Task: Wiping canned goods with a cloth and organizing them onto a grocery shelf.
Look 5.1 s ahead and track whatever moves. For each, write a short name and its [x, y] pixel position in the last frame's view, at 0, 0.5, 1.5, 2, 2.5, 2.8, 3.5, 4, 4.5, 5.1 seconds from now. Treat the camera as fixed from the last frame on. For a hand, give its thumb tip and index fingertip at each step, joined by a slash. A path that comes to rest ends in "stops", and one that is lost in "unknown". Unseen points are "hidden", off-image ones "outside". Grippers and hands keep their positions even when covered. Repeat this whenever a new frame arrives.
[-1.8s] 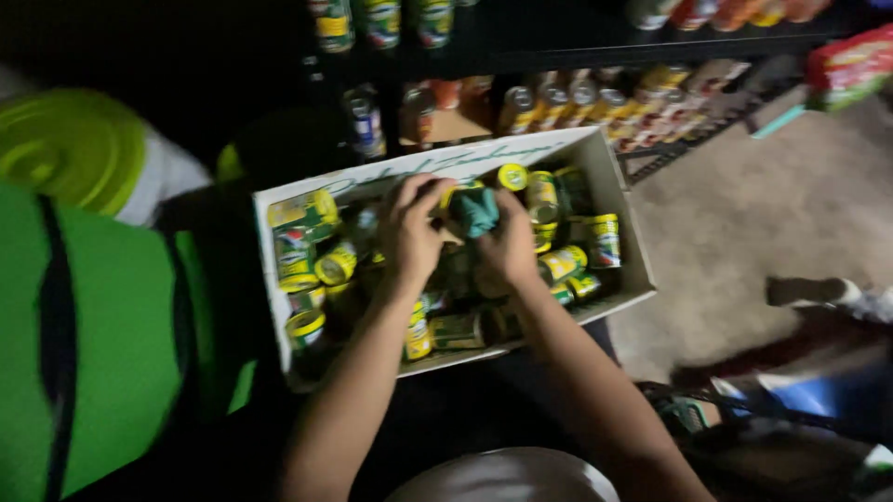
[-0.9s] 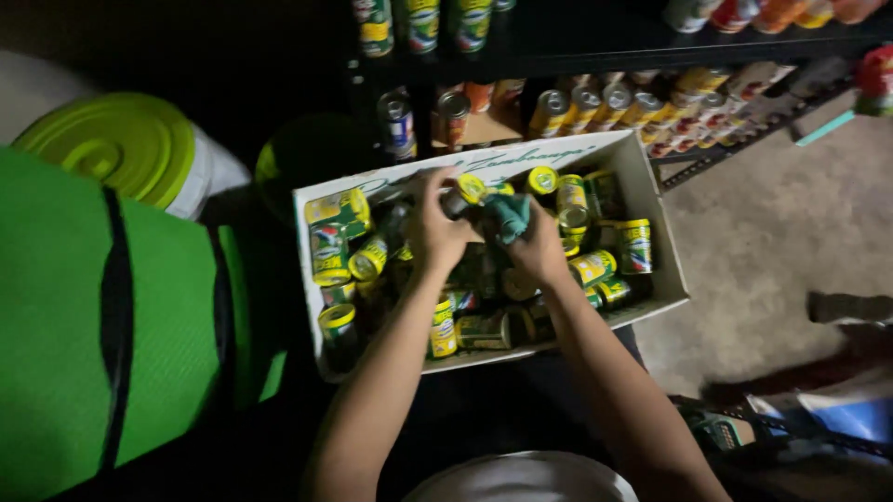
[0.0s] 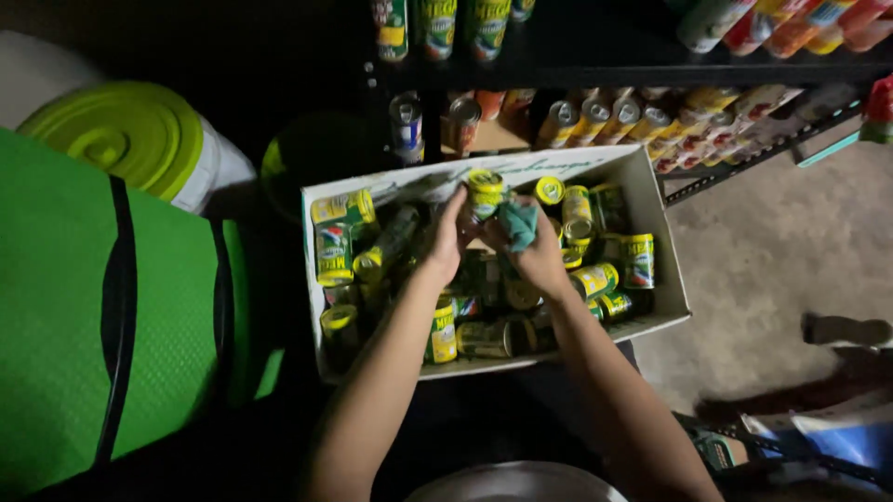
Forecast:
teal cloth: [518, 224] [533, 215] [571, 35] [560, 202] [521, 208] [461, 256] [501, 215] [563, 197] [539, 207] [483, 228]
green and yellow sardine can: [483, 195] [528, 189] outside [557, 59] stops
green and yellow sardine can: hidden hidden hidden hidden [449, 222] [453, 224] [459, 227] [468, 240] [478, 254] [458, 235]
left hand: [467, 186]/[466, 186] [485, 186]/[474, 163] [375, 117]/[353, 65] [452, 272]/[446, 253] [472, 232]/[427, 202] [452, 207]/[455, 208] [465, 223]/[437, 195] [484, 265]/[482, 243] [484, 262]/[489, 229] [453, 190]/[461, 213]
right hand: [479, 230]/[495, 206] [511, 210]/[523, 190] [550, 47]/[576, 9] [558, 176]/[571, 170] [496, 211]/[519, 200] [466, 272]/[463, 242] [497, 238]/[510, 205] [547, 220]/[567, 195] [533, 230]/[550, 199] [487, 255]/[491, 208]

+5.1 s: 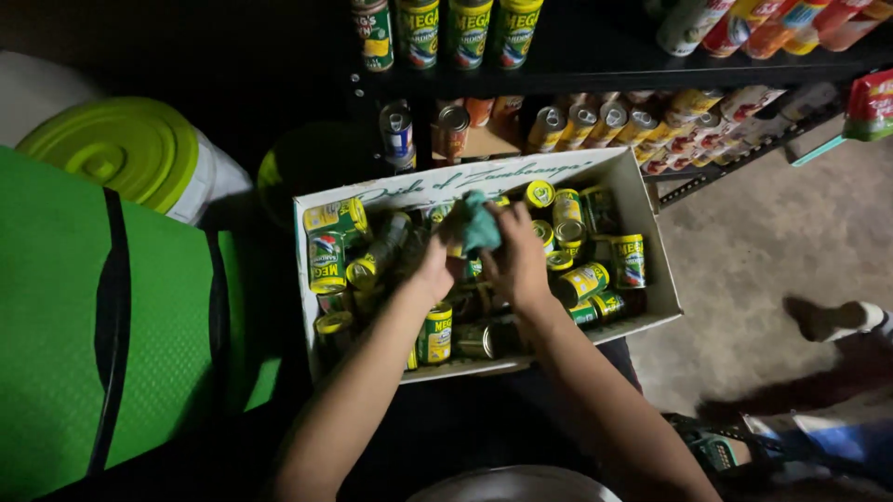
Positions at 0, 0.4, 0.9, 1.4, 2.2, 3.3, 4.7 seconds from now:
teal cloth: [477, 223] [483, 217] [480, 222] [465, 240] [496, 220] [492, 229] [471, 246]
right hand: [482, 250]/[484, 204] [481, 240]/[495, 195] [477, 243]/[492, 210] [466, 262]/[480, 227] [489, 245]/[522, 206] [487, 258]/[503, 226] [470, 273]/[491, 254]

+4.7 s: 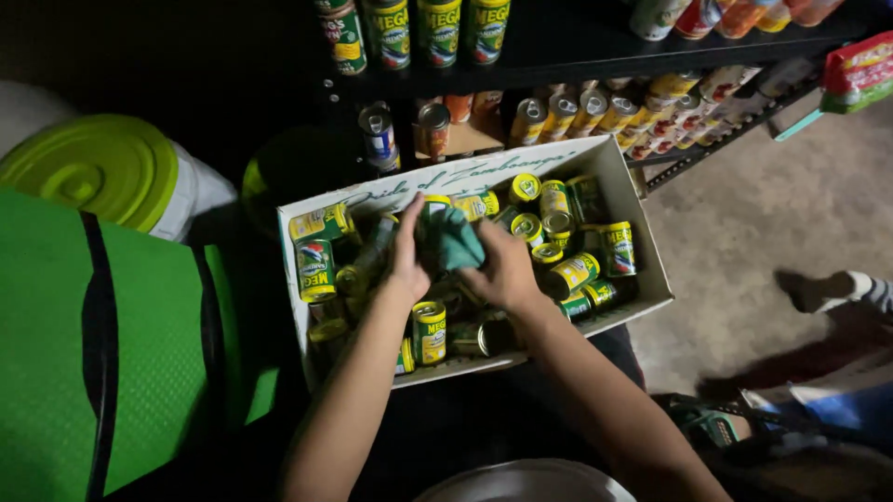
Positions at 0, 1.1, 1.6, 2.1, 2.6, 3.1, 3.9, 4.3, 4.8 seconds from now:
teal cloth: [453, 240] [463, 236] [463, 230] [469, 226] [471, 225] [462, 231] [469, 218] stops
green and yellow sardine can: [434, 219] [413, 211] [423, 203] [425, 203] [410, 204] [436, 217] [444, 210] [448, 215] [433, 205]
left hand: [425, 189]/[438, 201] [393, 190]/[419, 195] [407, 188]/[426, 193] [415, 188]/[424, 199] [436, 206]/[411, 182] [444, 230]/[453, 190] [445, 221]/[448, 187] [446, 222]/[463, 191] [448, 221]/[436, 180]
right hand: [453, 267]/[474, 248] [454, 256]/[462, 239] [458, 259]/[467, 219] [465, 256]/[472, 210] [467, 247]/[472, 209] [464, 256]/[465, 205] [465, 246]/[475, 218] [465, 248]/[474, 224] [466, 248]/[475, 214]

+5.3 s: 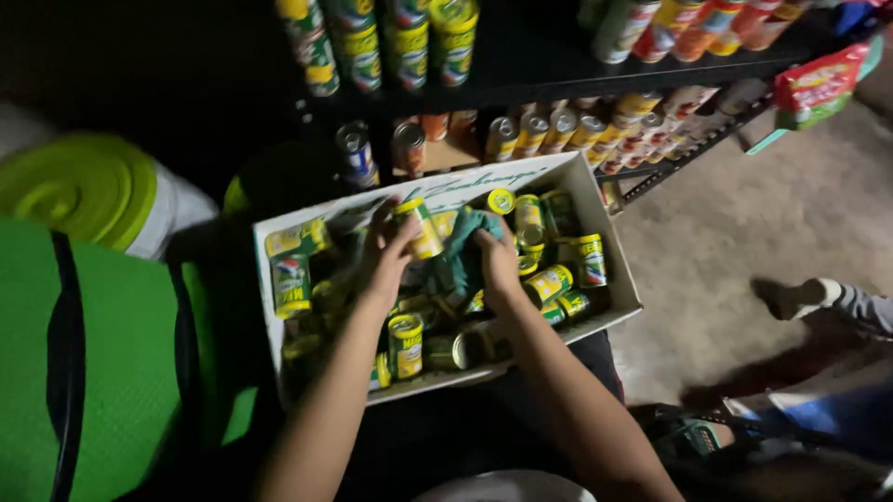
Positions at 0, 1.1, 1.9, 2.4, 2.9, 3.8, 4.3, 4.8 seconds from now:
teal cloth: [467, 244] [516, 177] [517, 82] [513, 81] [484, 232] [463, 236] [469, 235] [481, 235]
green and yellow sardine can: [419, 229] [478, 120] [489, 8] [480, 13] [460, 13] hidden hidden hidden
left hand: [420, 216]/[401, 199] [445, 162]/[432, 145] [466, 180]/[456, 155] [454, 204]/[453, 167] [430, 278]/[428, 259] [424, 260]/[407, 226] [428, 294]/[422, 273] [429, 274]/[415, 268]
right hand: [474, 237]/[469, 215] [469, 168]/[502, 139] [480, 46]/[517, 21] [473, 51]/[505, 21] [475, 207]/[490, 197] [456, 232]/[473, 220] [460, 229]/[478, 219] [480, 225]/[497, 216]

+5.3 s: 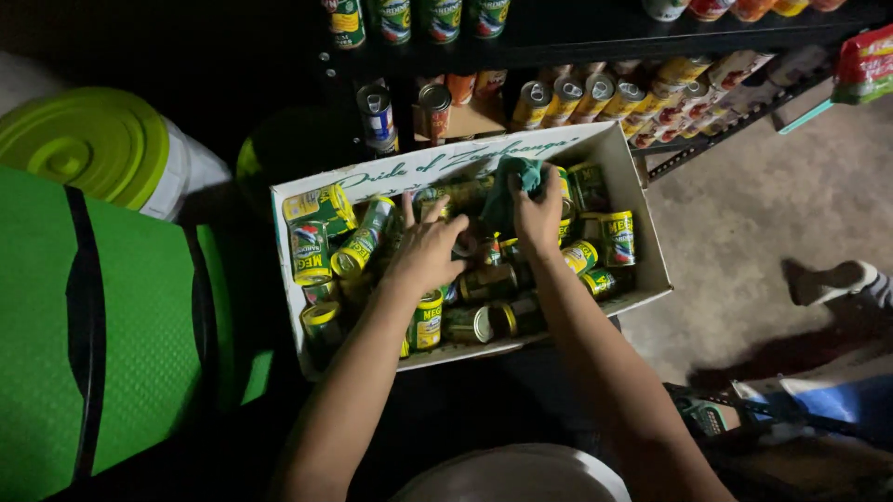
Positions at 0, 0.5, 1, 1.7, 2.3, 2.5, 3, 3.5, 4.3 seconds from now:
teal cloth: [513, 185] [510, 181] [461, 191] [459, 202] [438, 224] [436, 229] [453, 205] [457, 203] [444, 231]
green and yellow sardine can: hidden [459, 196] [438, 209] [434, 217] [426, 199] [420, 212] [428, 217] [431, 221] [433, 208]
left hand: [460, 261]/[461, 235] [456, 199]/[436, 183] [429, 190]/[440, 189] [422, 204]/[434, 204] [399, 192]/[430, 189] [413, 192]/[435, 197] [427, 194]/[445, 206] [425, 193]/[433, 204] [424, 178]/[442, 186]
right hand: [510, 178]/[529, 167] [513, 190]/[527, 165] [471, 215]/[480, 169] [461, 214]/[464, 178] [444, 246]/[441, 212] [432, 238]/[442, 204] [461, 226]/[456, 185] [459, 220]/[460, 183] [449, 255]/[453, 205]

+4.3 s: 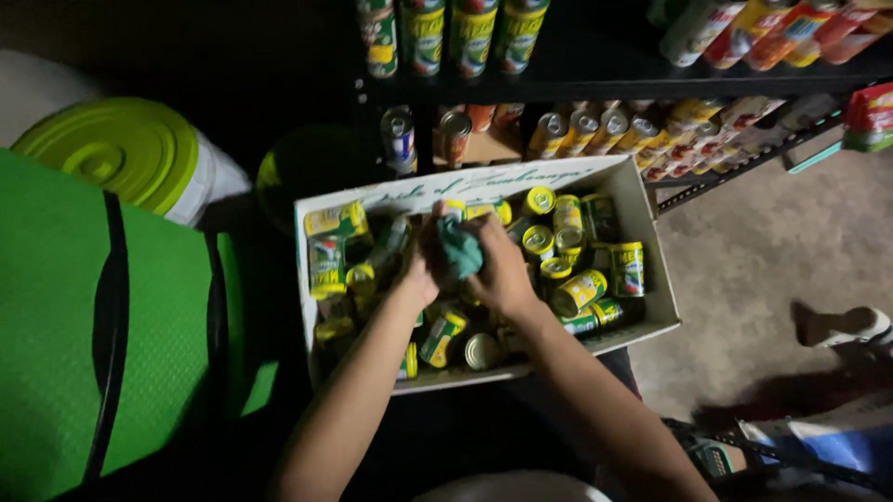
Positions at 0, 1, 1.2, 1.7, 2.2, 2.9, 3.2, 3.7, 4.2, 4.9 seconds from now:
teal cloth: [459, 247] [479, 232] [479, 227] [491, 219] [490, 224] [475, 237] [465, 247] [467, 242] [470, 241] [476, 233]
green and yellow sardine can: [449, 223] [447, 224] [445, 223] [450, 229] [447, 238] [434, 228] [443, 235] [432, 216] [428, 200] [451, 218]
left hand: [443, 194]/[459, 202] [438, 197]/[446, 201] [445, 201]/[443, 196] [447, 205]/[451, 202] [440, 204]/[447, 210] [405, 190]/[442, 199] [437, 188]/[421, 211] [434, 197]/[451, 204] [451, 207]/[427, 195] [432, 225]/[452, 193]
right hand: [462, 270]/[469, 222] [477, 250]/[486, 211] [475, 243]/[483, 210] [487, 238]/[494, 200] [486, 242]/[492, 204] [477, 254]/[472, 216] [477, 263]/[462, 227] [473, 261]/[466, 219] [473, 250]/[465, 237] [480, 243]/[478, 227]

